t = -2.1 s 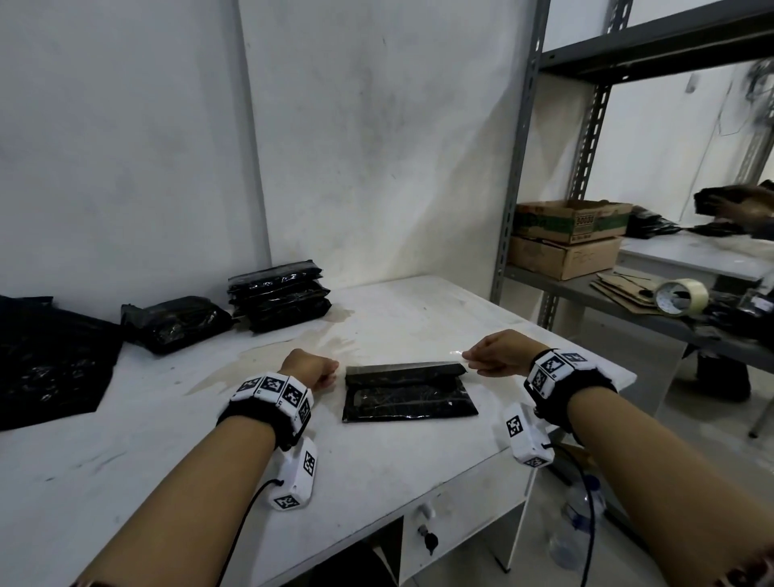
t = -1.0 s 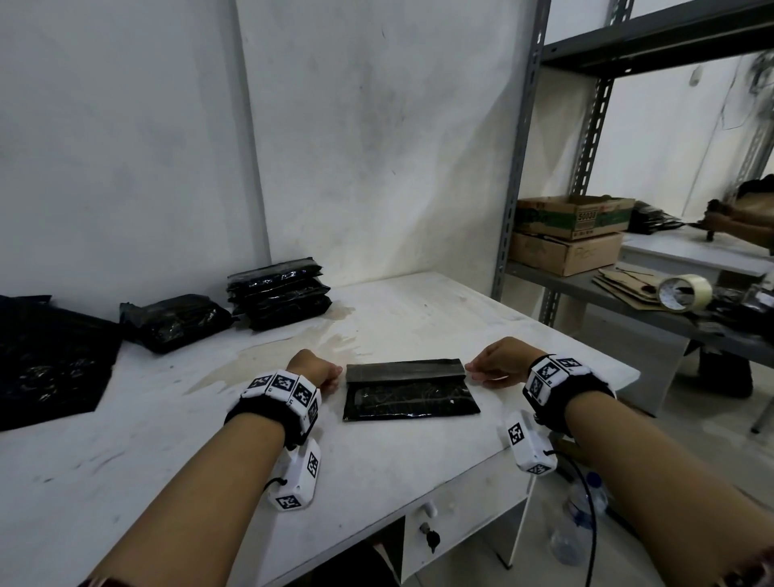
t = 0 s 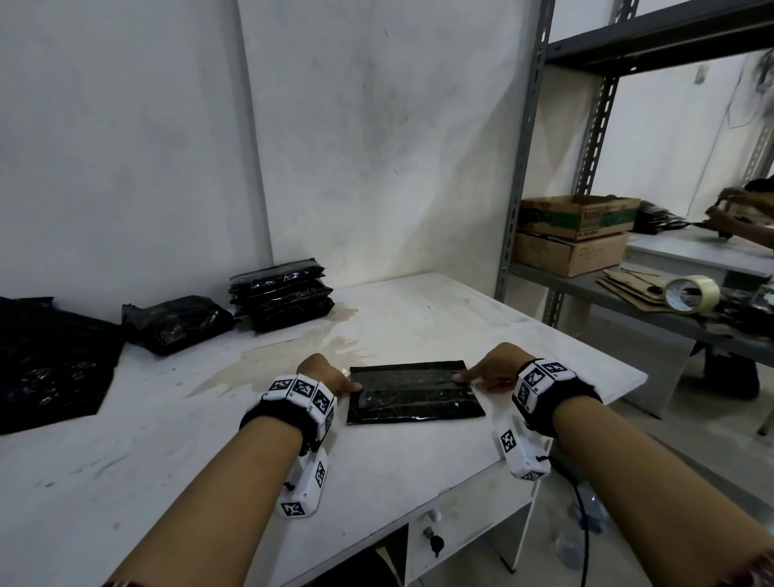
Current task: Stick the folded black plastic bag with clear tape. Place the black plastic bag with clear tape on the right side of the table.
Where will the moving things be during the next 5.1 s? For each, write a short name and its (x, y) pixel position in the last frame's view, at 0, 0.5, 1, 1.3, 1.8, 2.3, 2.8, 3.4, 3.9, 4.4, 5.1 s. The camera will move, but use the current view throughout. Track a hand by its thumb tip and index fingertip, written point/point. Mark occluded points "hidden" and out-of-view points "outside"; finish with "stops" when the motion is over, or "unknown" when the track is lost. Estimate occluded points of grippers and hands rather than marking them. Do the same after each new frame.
flat black plastic bag: (412, 392) (413, 379) (396, 363) (392, 360) (386, 360) (382, 359) (379, 359) (360, 370) (343, 372) (318, 366) (291, 316)
clear tape strip: (409, 380) (409, 366) (392, 347) (386, 342) (381, 344) (378, 341) (378, 342) (359, 351) (334, 352) (314, 342) (293, 297)
left hand: (364, 384)/(338, 388) (358, 366)/(334, 382) (341, 361)/(322, 357) (330, 353)/(317, 350) (321, 354)/(305, 353) (312, 356)/(319, 353) (337, 350)/(330, 346) (375, 341)/(358, 329) (346, 328)/(339, 327) (324, 323)/(318, 325) (243, 302)/(231, 321)
right hand: (454, 380)/(481, 371) (455, 363)/(459, 361) (435, 345)/(433, 349) (430, 344)/(426, 343) (422, 342)/(417, 340) (420, 341)/(414, 339) (419, 342)/(415, 341) (387, 333)/(376, 334) (387, 320)/(395, 312) (361, 321)/(350, 323) (337, 297)/(337, 303)

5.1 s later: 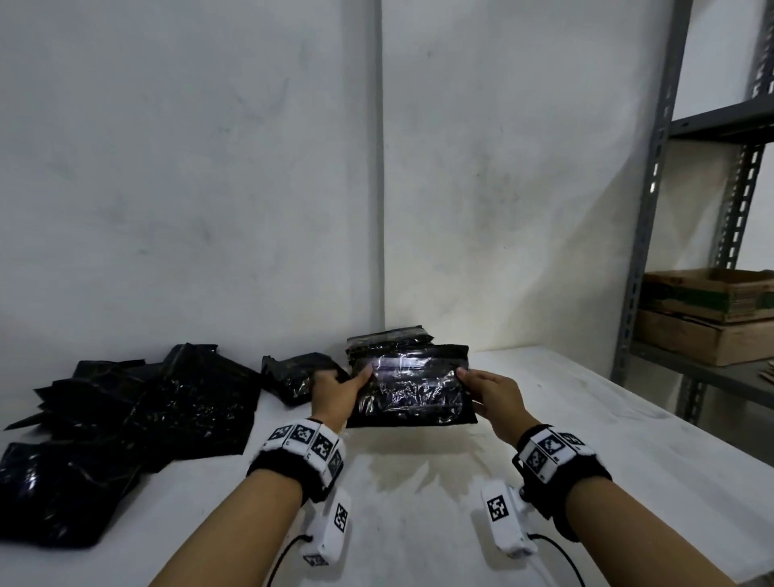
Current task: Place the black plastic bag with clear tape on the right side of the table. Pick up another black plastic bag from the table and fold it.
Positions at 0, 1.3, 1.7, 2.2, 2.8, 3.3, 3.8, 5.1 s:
flat black plastic bag: (411, 386) (380, 334) (383, 331) stops
bulky black plastic bag: (301, 376) (307, 369) (306, 372) (298, 371) (317, 436) (355, 453) (387, 451) (406, 504)
left hand: (371, 369)/(358, 384) (323, 391)/(315, 362) (301, 383)/(316, 366) (280, 376)/(292, 358) (292, 412)/(284, 387) (319, 417)/(338, 373) (331, 382)/(341, 389) (338, 420)/(337, 424)
right hand: (456, 372)/(454, 377) (386, 326)/(384, 322) (374, 332)/(371, 326) (339, 343)/(342, 349) (371, 429)/(366, 412) (359, 374)/(350, 388) (412, 366)/(404, 384) (439, 415)/(441, 418)

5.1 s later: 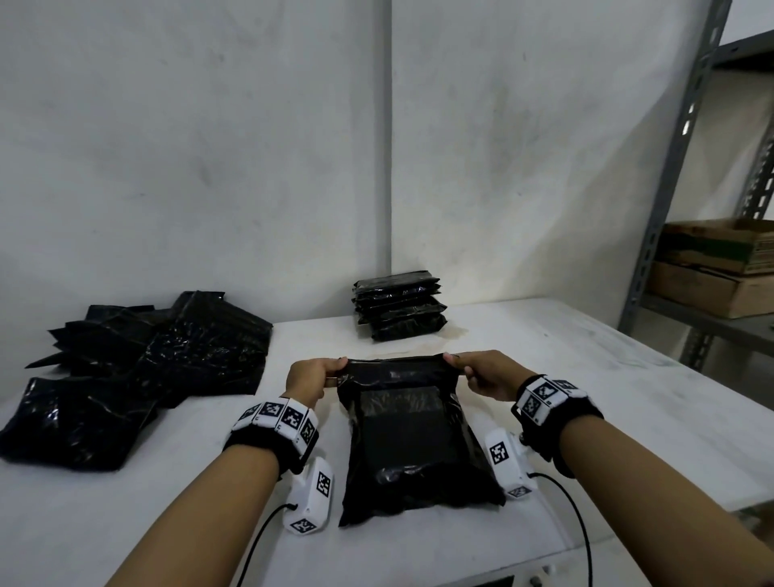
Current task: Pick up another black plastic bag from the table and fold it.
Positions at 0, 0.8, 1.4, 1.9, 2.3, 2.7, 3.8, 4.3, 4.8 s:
bulky black plastic bag: (411, 438) (412, 438) (415, 431) (416, 437) (415, 438) (416, 439) (410, 448) (409, 455) (406, 459)
left hand: (346, 361)/(345, 365) (355, 374)/(364, 376) (356, 370)/(355, 372) (361, 372)/(365, 375) (361, 389)/(359, 373) (363, 389)/(363, 369) (358, 404)/(367, 385) (345, 417)/(349, 402) (336, 414)/(335, 411)
right hand: (445, 358)/(447, 362) (452, 365)/(450, 367) (456, 366)/(463, 365) (455, 373)/(475, 370) (446, 369)/(469, 374) (458, 377)/(444, 361) (456, 408)/(432, 394) (448, 408)/(428, 396) (444, 410)/(424, 399)

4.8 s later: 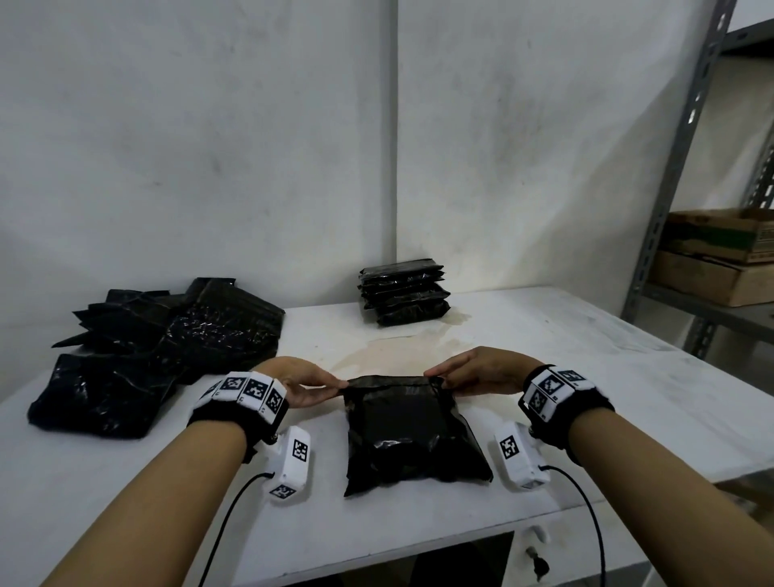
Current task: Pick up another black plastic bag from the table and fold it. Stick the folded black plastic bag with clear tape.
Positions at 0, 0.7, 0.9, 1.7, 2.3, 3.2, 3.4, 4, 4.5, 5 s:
bulky black plastic bag: (410, 432) (413, 436) (412, 436) (409, 435) (407, 431) (411, 434) (410, 435) (502, 422) (563, 421) (572, 421)
left hand: (344, 390)/(343, 387) (411, 404)/(417, 382) (411, 405)/(417, 384) (405, 403)/(379, 359) (338, 384)/(336, 388) (401, 415)/(398, 390) (403, 413)/(413, 381) (516, 404)/(518, 374) (586, 415)/(577, 373) (594, 417)/(585, 376)
right hand: (446, 388)/(427, 378) (456, 358)/(444, 367) (468, 391)/(445, 377) (417, 378)/(412, 375) (411, 390)/(404, 376) (422, 364)/(429, 369) (426, 374)/(439, 392) (521, 363)/(542, 377) (730, 376)/(713, 380) outside

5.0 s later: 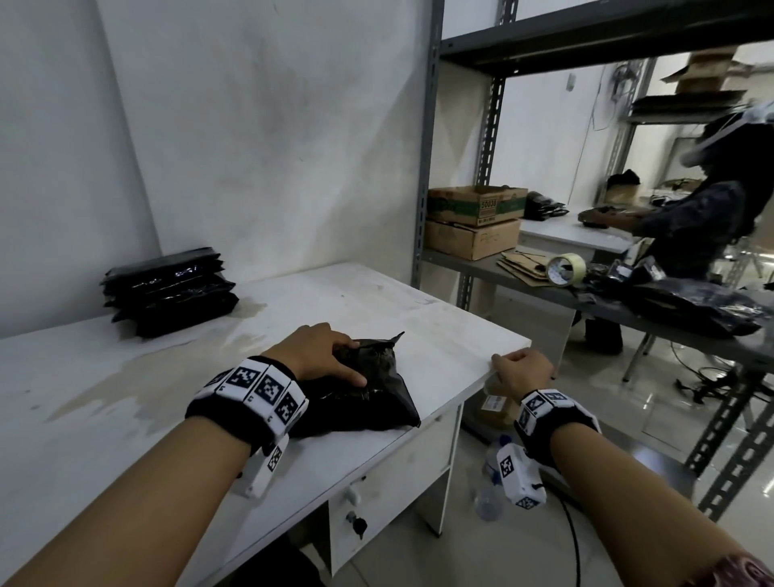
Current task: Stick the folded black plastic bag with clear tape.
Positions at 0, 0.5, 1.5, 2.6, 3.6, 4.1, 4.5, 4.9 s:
clear tape strip: hidden hidden hidden (386, 216) (336, 252) (336, 253) (337, 250) (327, 241)
left hand: (365, 380)/(359, 343) (365, 381)/(357, 344) (364, 383)/(355, 346) (365, 384)/(358, 344) (324, 326)/(323, 325) (339, 340)/(329, 332) (331, 331)/(323, 329) (293, 284)/(312, 304)
right hand: (495, 358)/(499, 368) (492, 363)/(495, 367) (460, 325)/(465, 319) (374, 174)/(393, 171) (338, 214)/(354, 203) (341, 214)/(357, 203) (341, 214)/(357, 202) (337, 200)/(352, 192)

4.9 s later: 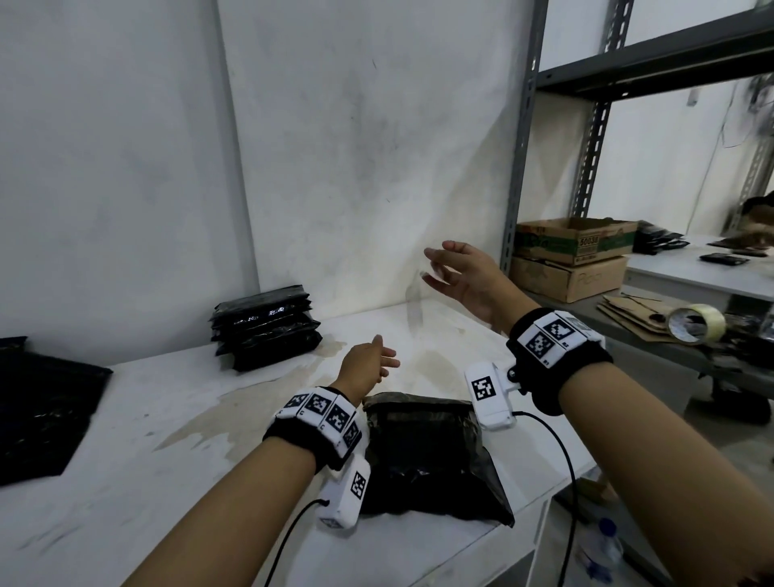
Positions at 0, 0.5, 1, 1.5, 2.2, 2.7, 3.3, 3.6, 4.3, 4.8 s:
clear tape strip: (415, 297) (416, 294) (407, 315) (414, 333) (420, 383) (423, 370) (425, 392) (425, 398) (424, 410) (421, 409)
left hand: (377, 335)/(394, 356) (397, 345)/(399, 345) (364, 350)/(357, 342) (351, 357)/(343, 350) (355, 386)/(349, 377) (356, 384)/(352, 377) (357, 395)/(356, 390) (356, 402)/(355, 395) (357, 422)/(353, 417) (360, 426)/(362, 423)
right hand: (428, 255)/(443, 245) (430, 242)/(442, 237) (447, 245)/(452, 245) (480, 311)/(477, 313) (493, 387)/(490, 385) (495, 379)/(494, 379) (500, 392)/(493, 392) (501, 400)/(493, 403) (490, 427)/(491, 431) (482, 428)/(480, 429)

